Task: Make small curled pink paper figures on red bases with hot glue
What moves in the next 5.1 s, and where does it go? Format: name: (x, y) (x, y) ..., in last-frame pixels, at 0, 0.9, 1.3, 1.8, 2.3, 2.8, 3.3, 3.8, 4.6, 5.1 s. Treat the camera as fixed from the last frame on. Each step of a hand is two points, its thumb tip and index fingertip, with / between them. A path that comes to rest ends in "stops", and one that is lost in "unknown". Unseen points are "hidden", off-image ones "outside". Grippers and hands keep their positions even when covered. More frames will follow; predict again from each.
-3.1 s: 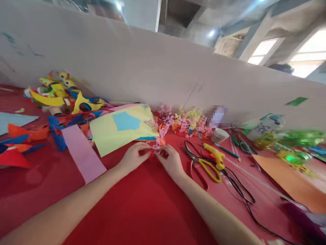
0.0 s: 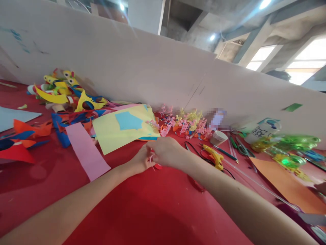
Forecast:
curled pink paper figure: (152, 157) (167, 153) (165, 150) (164, 146) (163, 148) (163, 146) (162, 147) (162, 146) stops
right hand: (154, 156)/(149, 155) (163, 147)/(154, 145) (165, 152)/(162, 150) (168, 154)/(166, 150) (165, 155)/(168, 149) (165, 155)/(167, 150) (164, 155)/(166, 152) (163, 155)/(166, 152) (165, 155)/(164, 150) (165, 153)/(162, 152)

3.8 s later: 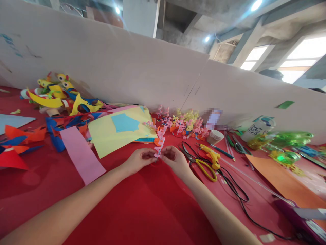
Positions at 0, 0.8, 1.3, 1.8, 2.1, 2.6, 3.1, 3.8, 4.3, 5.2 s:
curled pink paper figure: (159, 148) (157, 144) (159, 145) (160, 145) (159, 146) (159, 146) (156, 145) (153, 142) (152, 141) (149, 139)
yellow hot glue gun: (212, 155) (212, 155) (212, 155) (212, 155) (212, 155) (212, 155) (212, 155) (212, 153) (215, 141) (170, 151)
left hand: (159, 160)/(158, 157) (156, 152)/(156, 150) (156, 154)/(157, 152) (156, 155)/(156, 151) (158, 155)/(156, 150) (158, 157)/(157, 152) (157, 154)/(157, 151) (154, 150)/(153, 147) (153, 150)/(152, 147) (152, 147)/(151, 145)
right hand: (160, 156)/(163, 153) (162, 156)/(161, 152) (161, 154)/(158, 153) (160, 154)/(159, 152) (162, 154)/(164, 150) (160, 155)/(165, 150) (161, 153)/(164, 150) (213, 157)/(218, 162) (213, 150)/(213, 154) (166, 157)/(168, 162)

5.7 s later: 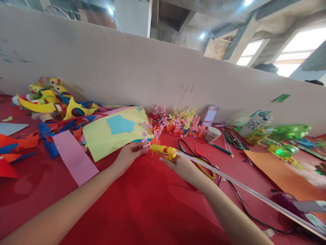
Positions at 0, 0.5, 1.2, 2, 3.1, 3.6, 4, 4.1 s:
curled pink paper figure: (146, 140) (145, 140) (146, 140) (145, 140) (146, 141) (151, 146) (152, 153) (148, 151)
yellow hot glue gun: (165, 151) (164, 153) (164, 154) (164, 154) (180, 148) (221, 152) (210, 154) (210, 154)
left hand: (148, 150)/(148, 147) (148, 150)/(149, 148) (149, 150)/(149, 148) (149, 150)/(149, 148) (148, 150)/(147, 146) (149, 154)/(146, 149) (149, 160)/(148, 154) (149, 161)/(149, 154)
right hand: (162, 158)/(164, 161) (162, 159)/(162, 159) (163, 160)/(165, 159) (163, 160)/(166, 160) (176, 155)/(175, 157) (214, 149)/(216, 156) unknown

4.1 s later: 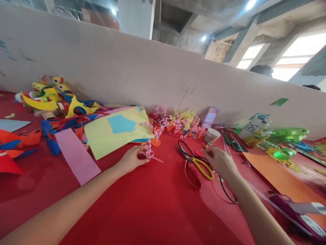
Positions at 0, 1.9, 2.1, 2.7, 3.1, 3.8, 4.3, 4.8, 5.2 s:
curled pink paper figure: (149, 150) (151, 162) (153, 159) (154, 155) stops
right hand: (202, 152)/(204, 158) (146, 159)/(146, 158) (147, 160)/(148, 159) (143, 158)/(147, 157) (149, 153)/(148, 152) (154, 155)/(153, 156) (158, 159)/(156, 158) (158, 160)/(155, 160) (156, 161)/(154, 160)

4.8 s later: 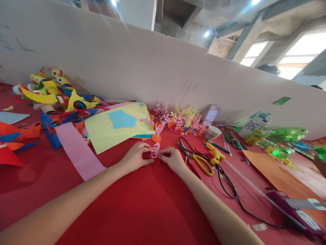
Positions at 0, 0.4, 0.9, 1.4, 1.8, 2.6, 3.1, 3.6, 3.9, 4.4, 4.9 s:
curled pink paper figure: (155, 150) (154, 150) (157, 139) (156, 139) (155, 139) (156, 139) (155, 137) (153, 138) (150, 138) stops
yellow hot glue gun: (215, 153) (215, 153) (215, 153) (215, 153) (215, 153) (215, 153) (215, 148) (215, 142) (197, 135) (173, 149) (172, 150)
left hand: (154, 160)/(155, 154) (154, 158)/(155, 155) (155, 150)/(156, 143) (160, 150)/(159, 145) (158, 148)/(157, 145) (158, 148)/(157, 144) (157, 147)/(154, 143) (155, 146)/(153, 143) stops
right hand: (158, 155)/(155, 155) (157, 156)/(155, 156) (159, 149)/(159, 150) (160, 148)/(158, 147) (159, 149)/(157, 148) (160, 148)/(158, 148) (196, 139)/(197, 138) (211, 146)/(211, 150) (195, 141)/(191, 144) (171, 158)/(171, 159) (170, 158)/(171, 159)

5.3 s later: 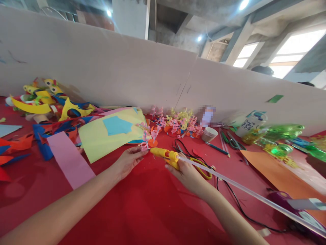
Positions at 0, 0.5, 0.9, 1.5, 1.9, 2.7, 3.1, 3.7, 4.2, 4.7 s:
curled pink paper figure: (145, 143) (144, 142) (144, 142) (147, 143) (148, 144) (149, 145) (152, 142) (153, 142) (153, 145) (142, 144)
yellow hot glue gun: (167, 156) (168, 155) (190, 142) (202, 149) (209, 153) stops
right hand: (166, 165)/(166, 164) (167, 164)/(168, 165) (188, 151)/(186, 155) (193, 147)/(192, 149) (155, 151)/(152, 150) (151, 155)/(151, 154) (155, 151)/(155, 152) (154, 153)/(155, 153) (155, 153)/(153, 150) (154, 150)/(154, 148)

